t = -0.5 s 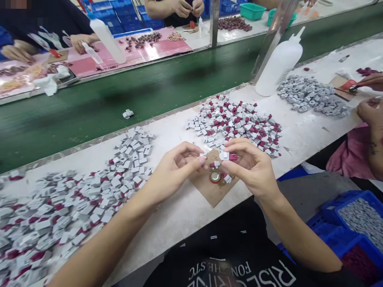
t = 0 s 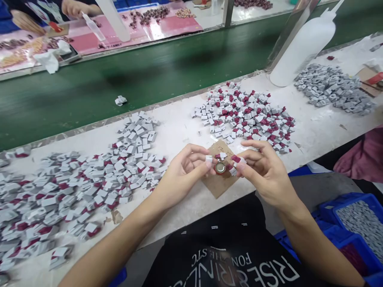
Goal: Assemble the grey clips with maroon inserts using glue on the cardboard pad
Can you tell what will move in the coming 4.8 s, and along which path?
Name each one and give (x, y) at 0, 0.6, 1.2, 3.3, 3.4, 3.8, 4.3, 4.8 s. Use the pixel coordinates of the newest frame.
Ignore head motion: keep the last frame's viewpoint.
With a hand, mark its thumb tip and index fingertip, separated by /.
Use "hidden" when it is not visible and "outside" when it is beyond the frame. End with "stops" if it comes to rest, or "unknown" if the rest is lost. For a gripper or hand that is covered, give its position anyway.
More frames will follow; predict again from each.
small grey clip: (209, 159) (210, 164) (204, 157) hidden hidden (96, 92) stops
grey clip with maroon insert: (238, 161) (221, 167) (224, 170) hidden hidden (94, 94) stops
grey clip with maroon insert: hidden hidden hidden (255, 138) (256, 136) (240, 140) (235, 163) (229, 169)
left hand: (217, 161)/(212, 155) (224, 164)/(226, 163) (215, 162)/(210, 157) unknown
right hand: (236, 163)/(235, 148) (227, 172)/(225, 160) (230, 173)/(226, 170) (254, 139)/(251, 135) (255, 138)/(251, 134) (240, 146)/(241, 137) (238, 168)/(236, 162) (233, 172)/(229, 170)

